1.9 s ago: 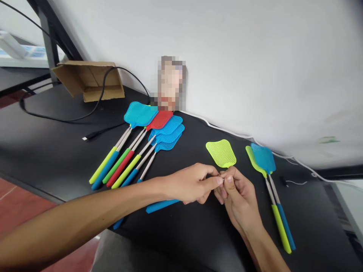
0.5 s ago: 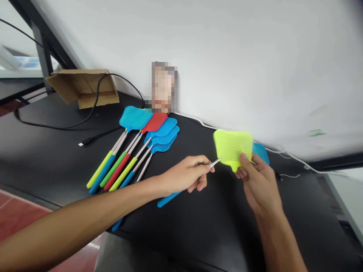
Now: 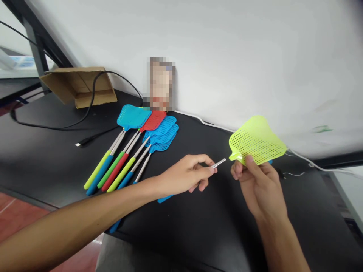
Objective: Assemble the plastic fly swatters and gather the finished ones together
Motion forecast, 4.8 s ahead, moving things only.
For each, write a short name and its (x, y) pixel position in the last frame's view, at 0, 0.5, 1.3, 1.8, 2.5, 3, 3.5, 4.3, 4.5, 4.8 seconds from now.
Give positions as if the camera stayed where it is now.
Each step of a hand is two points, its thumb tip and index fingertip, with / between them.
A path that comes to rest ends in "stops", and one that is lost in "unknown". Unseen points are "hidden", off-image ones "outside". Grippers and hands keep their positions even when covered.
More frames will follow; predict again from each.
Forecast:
lime green swatter head: (256, 141) (253, 142) (255, 153) (250, 163) (194, 102) (234, 111) (259, 151) (266, 149) stops
metal rod with blue handle: (192, 180) (192, 181) (189, 177) (183, 172) (203, 173) (248, 170) (283, 194) (287, 200) stops
left hand: (217, 171)/(217, 176) (218, 170)/(222, 179) (218, 170)/(220, 181) (201, 174)/(209, 164) (207, 148)/(208, 156) (207, 160)/(210, 163) (187, 137)/(185, 142) (151, 130)/(140, 137) (153, 136)/(144, 141) (156, 143)/(149, 148)
right hand: (245, 156)/(245, 162) (242, 158)/(241, 164) (236, 164)/(240, 184) (228, 166)/(233, 182) (204, 178)/(200, 177) (242, 167)/(248, 162) (277, 186)/(278, 187) (256, 156)/(254, 157) (254, 157)/(250, 158) (233, 162)/(231, 163)

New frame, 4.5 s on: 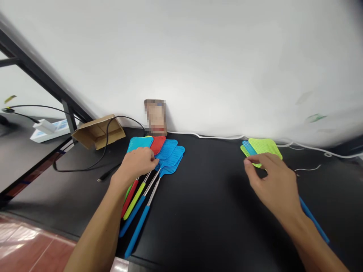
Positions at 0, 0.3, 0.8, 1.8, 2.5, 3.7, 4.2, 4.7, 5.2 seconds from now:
blue swatter head: (141, 143) (141, 145) (162, 113) (175, 123) (154, 112) (204, 125) (219, 151) (222, 148) (227, 153)
telescopic metal rod: hidden hidden (155, 148) (180, 167) (175, 163) (176, 181) (184, 193) (187, 200) (186, 189)
lime green handle grip: hidden hidden (150, 180) (188, 199) (194, 191) (224, 168) (218, 175) (209, 184) (209, 184)
left hand: (158, 159)/(151, 165) (161, 165)/(156, 171) (159, 138)/(158, 141) (184, 150)/(189, 153) (186, 162)/(189, 163) (188, 160)/(192, 158) (203, 171)/(200, 181) (203, 175)/(200, 185) (196, 169)/(194, 157)
right hand: (249, 161)/(248, 163) (232, 170)/(231, 171) (216, 183)/(214, 185) (187, 180)/(178, 185) (191, 179)/(185, 188) (223, 167)/(226, 170) (204, 168)/(203, 173) (223, 156)/(222, 166) (226, 156)/(239, 167)

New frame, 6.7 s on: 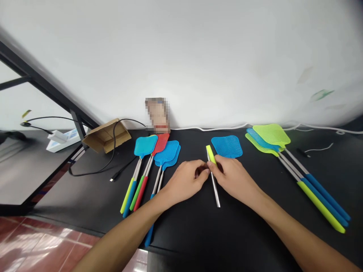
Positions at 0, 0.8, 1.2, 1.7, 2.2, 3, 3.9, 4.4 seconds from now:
telescopic metal rod: (214, 184) (171, 141) (172, 141) (174, 141) (188, 151) (191, 154) (222, 163) (200, 174)
lime green handle grip: (212, 158) (214, 153) (208, 156) (208, 156) (210, 165) (209, 178) (176, 202) (171, 203)
left hand: (209, 170)/(209, 176) (166, 135)/(171, 141) (166, 135)/(169, 142) (172, 135)/(175, 141) (188, 144)/(193, 150) (194, 149)/(197, 158) (214, 167)/(209, 183) (210, 163)/(205, 180)
right hand: (209, 163)/(217, 173) (217, 158)/(209, 153) (213, 161)/(206, 154) (213, 161)/(206, 152) (208, 166)/(206, 164) (203, 164)/(204, 175) (247, 132)/(246, 142) (211, 156)/(209, 164)

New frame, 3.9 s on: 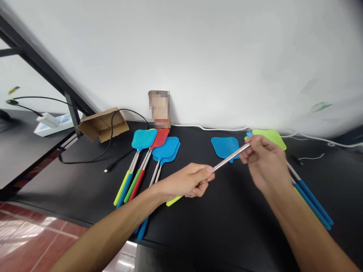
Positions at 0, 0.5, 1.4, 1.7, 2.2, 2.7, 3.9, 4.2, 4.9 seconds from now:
blue swatter head: (225, 147) (225, 147) (225, 147) (225, 147) (223, 145) (231, 139) (238, 127) (240, 126) (236, 139)
telescopic metal rod: (222, 163) (199, 171) (229, 163) (203, 169) (200, 164) (207, 169) (208, 170) (206, 172) (197, 165)
lime green handle grip: (177, 198) (173, 198) (174, 202) (177, 199) (179, 195) (184, 198) (185, 197) (183, 202) (170, 188)
left hand: (215, 166)/(208, 182) (211, 162)/(204, 178) (218, 170)/(207, 185) (212, 160)/(206, 176) (207, 157)/(213, 161) (213, 167)/(217, 164) (213, 164)/(222, 167) (212, 166)/(225, 171) (210, 163)/(215, 165)
right hand: (251, 135)/(247, 145) (213, 155)/(210, 163) (266, 132)/(266, 142) (219, 149)/(213, 159) (216, 151)/(233, 146) (237, 139)/(242, 155) (236, 142)/(236, 152) (237, 144)/(236, 156) (223, 152)/(227, 170)

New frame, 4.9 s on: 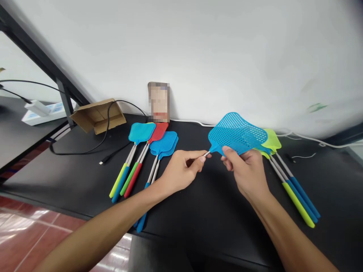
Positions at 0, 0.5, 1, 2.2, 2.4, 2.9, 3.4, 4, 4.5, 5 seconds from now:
blue swatter head: (236, 134) (237, 142) (167, 113) (264, 138) stops
telescopic metal rod: (196, 159) (191, 159) (193, 147) (279, 163) stops
lime green handle grip: (168, 180) (160, 172) (209, 170) (298, 193) stops
blue swatter head: (164, 143) (164, 143) (164, 143) (164, 143) (164, 143) (162, 140) (186, 135) (190, 115) (177, 105) (178, 95)
telescopic metal rod: (153, 169) (153, 169) (153, 169) (153, 169) (154, 167) (157, 162) (194, 156) (200, 155) (183, 146) (186, 139)
blue handle grip: (136, 223) (136, 223) (136, 223) (136, 223) (136, 223) (144, 205) (187, 194) (208, 186) (195, 177) (207, 174)
left hand: (209, 158)/(213, 160) (201, 159)/(208, 153) (194, 137)/(195, 142) (161, 123)/(167, 124) (162, 123)/(167, 126) (163, 123)/(167, 126) (170, 124)/(174, 133) (204, 147)/(207, 156) (183, 131)/(189, 140) (195, 140)/(194, 144)
right hand: (223, 147)/(225, 164) (219, 150)/(224, 163) (195, 163)/(194, 160) (142, 185)/(155, 189) (147, 171)/(157, 170) (151, 169)/(158, 167) (189, 157)/(194, 170) (200, 159)/(197, 176) (197, 162)/(187, 174) (204, 162)/(196, 178)

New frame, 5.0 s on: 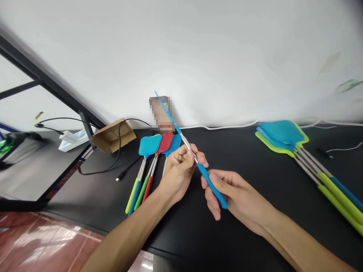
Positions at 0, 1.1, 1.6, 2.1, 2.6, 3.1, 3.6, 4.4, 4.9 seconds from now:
blue swatter head: (167, 111) (195, 107) (236, 135) (230, 139) (305, 107) (234, 147) (231, 150) stops
telescopic metal rod: (189, 149) (194, 166) (202, 189) (203, 199) (207, 198) (201, 173) (224, 176) (216, 174) (170, 141)
blue handle grip: (213, 187) (233, 162) (223, 172) (223, 172) (223, 172) (223, 172) (222, 167) (216, 169) (215, 167)
left hand: (197, 150)/(198, 153) (197, 151)/(203, 145) (214, 167)/(221, 165) (217, 169)/(218, 182) (215, 167)/(217, 180) (201, 158)/(201, 147) (207, 163)/(210, 156) (213, 164)/(215, 174) (164, 132)/(166, 136)
right hand: (209, 172)/(204, 190) (233, 165)/(241, 171) (230, 151)/(231, 166) (230, 151)/(233, 169) (289, 124)/(295, 145) (245, 154)/(250, 144) (222, 168)/(233, 174) (214, 170)/(216, 179) (220, 171)/(212, 151)

